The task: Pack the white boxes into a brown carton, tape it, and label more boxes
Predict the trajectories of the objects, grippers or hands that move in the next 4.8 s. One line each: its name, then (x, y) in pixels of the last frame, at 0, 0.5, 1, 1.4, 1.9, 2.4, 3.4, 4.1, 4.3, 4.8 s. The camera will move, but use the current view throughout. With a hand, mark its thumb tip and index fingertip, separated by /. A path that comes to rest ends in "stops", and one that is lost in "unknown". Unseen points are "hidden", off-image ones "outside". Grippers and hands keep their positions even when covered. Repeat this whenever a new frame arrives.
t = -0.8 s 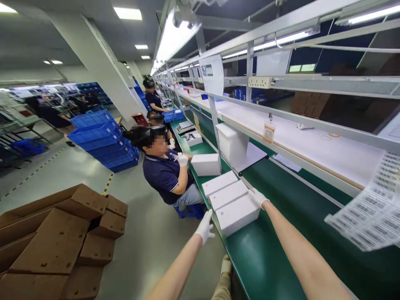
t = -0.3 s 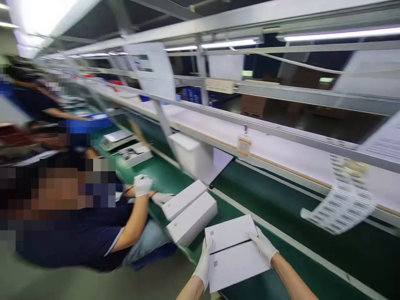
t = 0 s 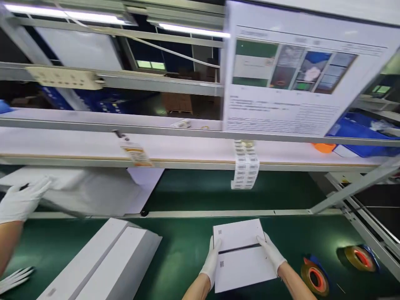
white box: (244, 268) (247, 266) (247, 266) (247, 266) (247, 266) (254, 265) stops
white box: (238, 234) (246, 234) stops
strip of barcode labels: (246, 167) (247, 169) (249, 183) (250, 180) (246, 167) stops
barcode label: hidden hidden hidden hidden (256, 249) (236, 267) stops
left hand: (220, 240)/(213, 237) (249, 192)/(242, 183) (259, 232)/(249, 208) (257, 232)/(256, 222) (235, 240)/(234, 210) (227, 281)/(225, 252) (225, 278)/(220, 250) (230, 272)/(223, 250) (225, 261)/(222, 251) (224, 261)/(222, 251)
right hand: (258, 236)/(259, 232) (270, 204)/(270, 193) (267, 220)/(268, 206) (264, 230)/(263, 223) (262, 254)/(261, 251) (238, 263)/(239, 265) (238, 263)/(238, 265) (238, 263)/(238, 264) (234, 264)/(239, 263) (236, 264)/(247, 246)

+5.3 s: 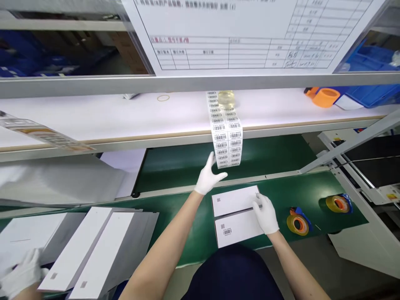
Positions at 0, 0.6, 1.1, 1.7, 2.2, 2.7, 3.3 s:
strip of barcode labels: (226, 133) (229, 151) (228, 145) (225, 125) stops
barcode label: hidden hidden (240, 190) (231, 208) (222, 204) stops
left hand: (225, 175)/(213, 154) (233, 199)/(234, 184) (233, 198)/(236, 190) (214, 192)/(210, 176) (215, 212)/(213, 192) (217, 210)/(214, 193) (214, 199)/(212, 194)
right hand: (255, 202)/(256, 195) (248, 198)/(244, 192) (248, 199)/(245, 190) (236, 206)/(236, 208) (225, 201)/(225, 202) (225, 202)/(225, 203) (225, 202)/(235, 190)

